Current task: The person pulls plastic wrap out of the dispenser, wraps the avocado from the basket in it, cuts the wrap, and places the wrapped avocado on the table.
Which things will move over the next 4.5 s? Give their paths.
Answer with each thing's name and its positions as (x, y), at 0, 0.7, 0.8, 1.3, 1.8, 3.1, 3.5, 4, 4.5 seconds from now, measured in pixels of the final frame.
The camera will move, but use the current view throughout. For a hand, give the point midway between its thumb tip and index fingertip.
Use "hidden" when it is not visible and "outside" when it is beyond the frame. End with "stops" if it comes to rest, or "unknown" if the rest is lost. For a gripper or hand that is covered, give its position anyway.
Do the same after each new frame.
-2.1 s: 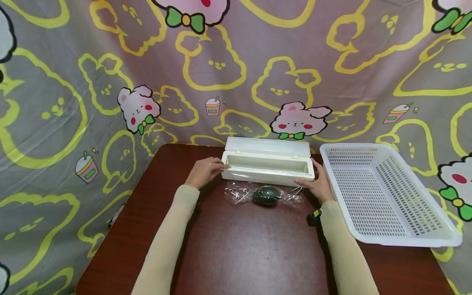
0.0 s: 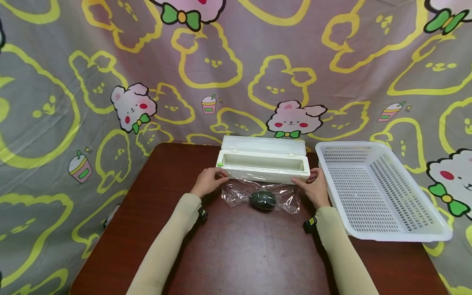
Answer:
dark green avocado: (262, 200) (262, 200) (262, 200) (262, 200) (262, 200) (262, 200) (262, 200) (263, 213) (262, 211)
sheet of clear plastic wrap: (261, 193) (260, 194) (261, 193) (261, 194) (262, 196) (263, 205) (262, 208) stops
left hand: (228, 178) (230, 180) (229, 181) (235, 174) (252, 173) (235, 197) (233, 208) (236, 215) (247, 208)
right hand: (302, 175) (294, 180) (294, 180) (291, 182) (289, 183) (294, 195) (294, 213) (290, 219) (286, 215)

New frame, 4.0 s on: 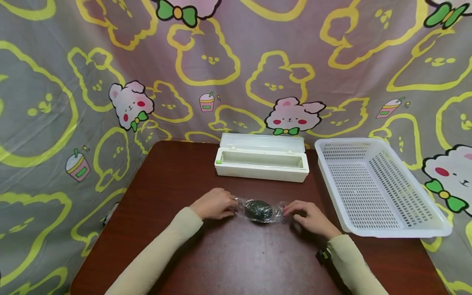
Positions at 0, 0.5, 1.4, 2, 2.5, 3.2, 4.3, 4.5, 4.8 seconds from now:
dark green avocado: (259, 211) (259, 209) (261, 204) (261, 201) (261, 200) (261, 199) (263, 204) stops
sheet of clear plastic wrap: (260, 211) (261, 209) (261, 205) (262, 201) (261, 201) (261, 199) (262, 205) stops
left hand: (235, 213) (245, 205) (258, 204) (259, 201) (260, 201) (259, 197) (256, 203) stops
right hand: (289, 216) (285, 212) (263, 204) (264, 199) (263, 195) (261, 198) (270, 198) (271, 201) (272, 205)

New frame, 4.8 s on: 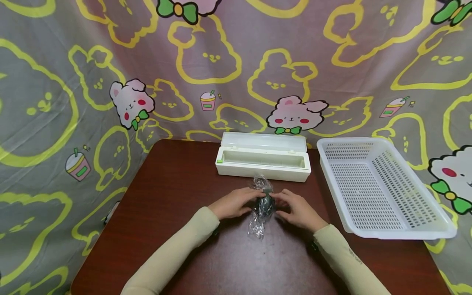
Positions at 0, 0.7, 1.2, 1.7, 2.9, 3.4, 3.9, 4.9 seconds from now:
sheet of clear plastic wrap: (261, 206) (261, 200) (262, 195) (263, 195) (265, 197) (265, 197) (266, 197) (268, 207)
right hand: (273, 205) (265, 202) (266, 198) (266, 198) (268, 196) (268, 196) (269, 194) (271, 203)

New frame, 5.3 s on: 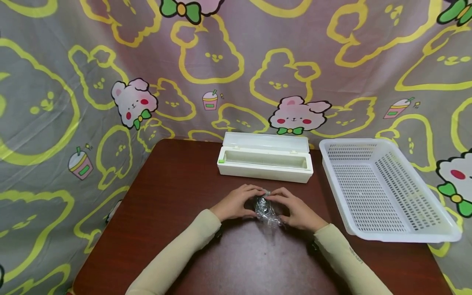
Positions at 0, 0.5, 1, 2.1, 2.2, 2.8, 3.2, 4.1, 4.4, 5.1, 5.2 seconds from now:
right hand: (271, 208) (264, 208) (265, 206) (267, 198) (266, 196) (266, 200) (265, 202) (265, 200) (265, 200) (279, 171) (282, 165)

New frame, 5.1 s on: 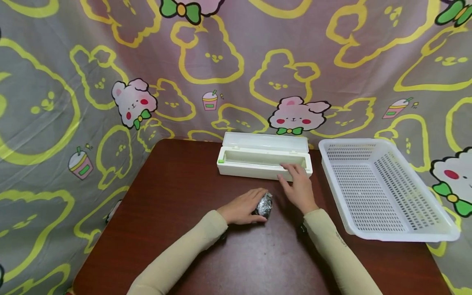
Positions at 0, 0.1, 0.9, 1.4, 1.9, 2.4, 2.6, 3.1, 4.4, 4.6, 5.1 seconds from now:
dark green avocado: (263, 206) (263, 206) (263, 205) (262, 205) (262, 204) (252, 187) (237, 172) (200, 149) (177, 163) stops
sheet of clear plastic wrap: (264, 205) (264, 205) (264, 204) (264, 205) (264, 204) (253, 185) (238, 171) (201, 148) (178, 162) stops
right hand: (279, 171) (282, 165) (285, 161) (285, 165) stops

